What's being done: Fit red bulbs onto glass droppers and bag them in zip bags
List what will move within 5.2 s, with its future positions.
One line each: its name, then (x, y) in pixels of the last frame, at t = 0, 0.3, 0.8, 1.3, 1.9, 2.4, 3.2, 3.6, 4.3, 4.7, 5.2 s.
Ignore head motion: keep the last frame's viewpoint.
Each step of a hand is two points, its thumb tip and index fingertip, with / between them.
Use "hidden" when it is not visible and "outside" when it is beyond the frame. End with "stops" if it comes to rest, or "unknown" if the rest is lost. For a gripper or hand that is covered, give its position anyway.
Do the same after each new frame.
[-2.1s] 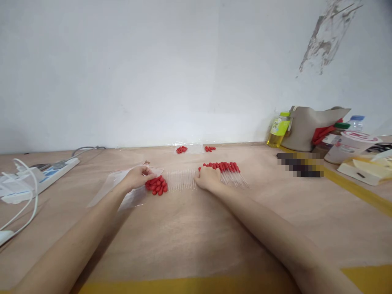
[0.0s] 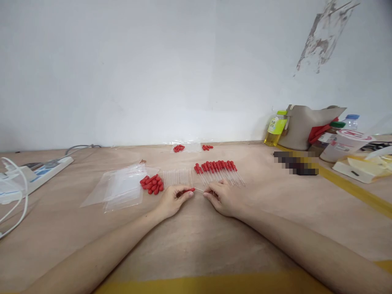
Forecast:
red rubber bulb: (190, 189) (190, 190) (192, 198) (191, 202) (193, 188) hidden hidden hidden hidden hidden hidden
glass dropper tube: (200, 191) (200, 192) (201, 197) (200, 201) (204, 194) hidden hidden hidden hidden hidden hidden
red rubber bulb: hidden hidden hidden hidden hidden hidden hidden hidden (143, 179) (143, 166) (189, 191)
glass dropper tube: hidden hidden hidden hidden hidden hidden hidden hidden (203, 169) (211, 180) (203, 187)
left hand: (194, 193)/(196, 191) (193, 192)/(196, 194) (195, 198)/(197, 201) (198, 202)/(198, 205) (190, 194)/(194, 184) (191, 199)/(181, 206) (187, 192)/(183, 196) (150, 169)/(146, 172) (148, 178)/(139, 183) (144, 168)/(142, 171) (192, 194)/(193, 193)
right hand: (207, 194)/(207, 196) (206, 194)/(207, 197) (207, 195)/(206, 199) (203, 198)/(205, 205) (209, 194)/(209, 199) (207, 171)/(210, 175) (203, 172)/(205, 174) (192, 175)/(196, 178) (204, 172)/(205, 175) (214, 181)/(209, 181) (209, 189)/(209, 191)

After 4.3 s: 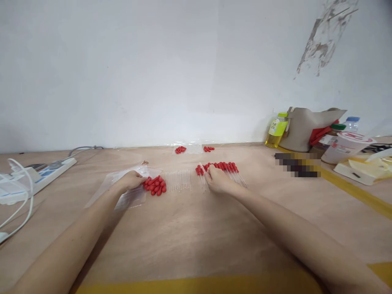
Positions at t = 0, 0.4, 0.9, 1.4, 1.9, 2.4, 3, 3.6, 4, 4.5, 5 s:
red rubber bulb: (146, 180) (145, 167) (192, 192) (191, 193) (192, 196) (191, 198) (211, 170) (204, 170) hidden hidden hidden
glass dropper tube: (205, 171) (213, 181) (205, 188) (202, 192) (202, 195) (200, 198) (216, 177) (208, 178) hidden hidden hidden
left hand: (150, 179)/(142, 184) (147, 169)/(145, 172) (194, 195)/(195, 194) (195, 194)/(195, 195) (196, 197)/(197, 199) (198, 200)/(199, 202) (193, 197)/(196, 185) (193, 199)/(197, 197) (190, 190)/(187, 192) (148, 175)/(142, 178) (153, 180)/(142, 184)
right hand: (206, 173)/(207, 176) (216, 183)/(211, 182) (212, 190)/(211, 192) (209, 193)/(208, 196) (208, 194)/(206, 197) (205, 196)/(207, 203) (216, 176)/(218, 184) (205, 174)/(208, 181) (203, 174)/(208, 178) (190, 177)/(194, 178) (196, 171)/(198, 175)

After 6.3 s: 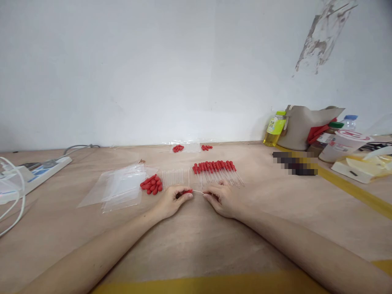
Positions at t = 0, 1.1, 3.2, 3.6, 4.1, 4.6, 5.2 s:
red rubber bulb: hidden hidden (147, 177) (182, 178) (191, 193) (192, 199) (190, 200)
glass dropper tube: hidden hidden hidden (207, 172) (202, 192) (201, 197) (199, 200)
left hand: (193, 194)/(194, 195) (195, 200)/(196, 201) (155, 175)/(147, 181) (181, 180)/(180, 180) (193, 195)/(196, 196) (194, 199)/(197, 202) (194, 201)/(197, 202)
right hand: (206, 194)/(203, 196) (203, 198)/(205, 205) (187, 174)/(190, 175) (214, 179)/(208, 174) (211, 194)/(208, 196) (209, 195)/(205, 198) (204, 199)/(205, 206)

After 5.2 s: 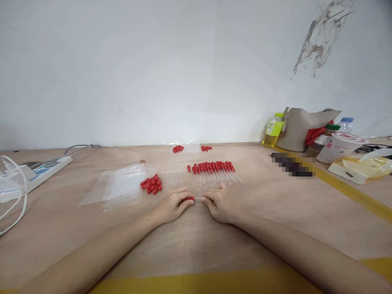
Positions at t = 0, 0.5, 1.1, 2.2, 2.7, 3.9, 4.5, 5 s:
red rubber bulb: (190, 199) (194, 187) (192, 170) hidden hidden hidden hidden hidden
glass dropper tube: (198, 199) (204, 193) hidden hidden hidden hidden hidden hidden
red rubber bulb: hidden hidden hidden (148, 177) (187, 191) (191, 196) stops
glass dropper tube: hidden hidden hidden hidden (207, 185) (200, 195) (198, 199) (200, 199)
left hand: (194, 200)/(196, 202) (185, 187)/(187, 180) (153, 177)/(146, 180) (151, 178)/(147, 176) (191, 193)/(190, 192) (194, 198)/(194, 200) (195, 201)/(195, 203) (191, 201)/(193, 187)
right hand: (204, 198)/(204, 205) (208, 194)/(209, 200) (192, 173)/(196, 176) (190, 173)/(191, 174) (215, 186)/(211, 186) (209, 194)/(206, 197) (204, 198)/(203, 202) (206, 197)/(207, 201)

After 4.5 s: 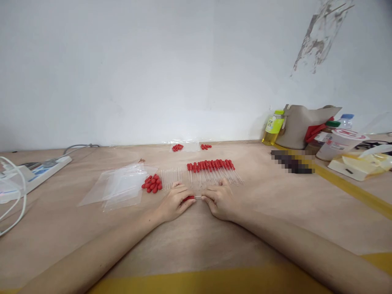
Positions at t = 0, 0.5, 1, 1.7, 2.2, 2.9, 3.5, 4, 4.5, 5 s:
red rubber bulb: (190, 198) (190, 197) (195, 166) hidden hidden hidden hidden hidden hidden hidden
red rubber bulb: hidden hidden hidden hidden (144, 178) (188, 190) (191, 193) (190, 195) (189, 196) (222, 159)
glass dropper tube: hidden hidden hidden hidden hidden (203, 188) (200, 193) (200, 194) (199, 196) (227, 167)
left hand: (195, 199)/(195, 201) (191, 199)/(192, 185) (187, 196)/(189, 188) (159, 172)/(157, 174) (152, 177)/(148, 179) (193, 193)/(190, 192) (193, 195)/(194, 196) (194, 197)/(194, 198) (194, 198)/(194, 198) (189, 195)/(193, 194)
right hand: (204, 196)/(203, 201) (206, 195)/(207, 199) (197, 169)/(199, 174) (188, 173)/(191, 177) unknown

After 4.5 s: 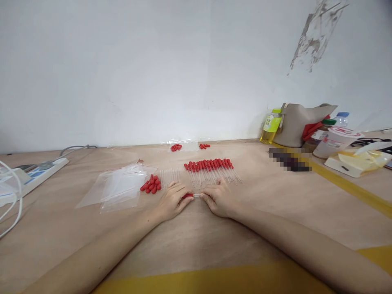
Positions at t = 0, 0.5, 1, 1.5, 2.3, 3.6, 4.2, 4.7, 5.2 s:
red rubber bulb: (188, 196) (221, 158) (222, 164) hidden hidden hidden hidden hidden hidden
glass dropper tube: (198, 196) (226, 166) hidden hidden hidden hidden hidden hidden hidden
glass dropper tube: hidden hidden hidden hidden hidden (202, 188) (197, 192) (197, 192) (195, 195)
pile of red bulbs: (151, 185) (151, 185) (151, 185) (153, 184) (172, 177) (167, 179) stops
bunch of glass dropper tubes: (170, 176) (170, 176) (170, 176) (170, 176) (180, 173) stops
left hand: (193, 198)/(193, 197) (188, 195)/(192, 194) (188, 196)/(192, 195) (159, 181)/(157, 168) (180, 177)/(181, 169) (186, 190)/(184, 188) (190, 194)/(194, 192) (191, 195)/(192, 196) (192, 198)/(192, 198)
right hand: (203, 195)/(202, 199) (225, 166)/(226, 173) (219, 168)/(224, 173) (190, 177)/(193, 180) (190, 176)/(194, 179) (209, 188)/(210, 191) (205, 190)/(204, 194) (204, 190)/(203, 193) (200, 193)/(201, 198)

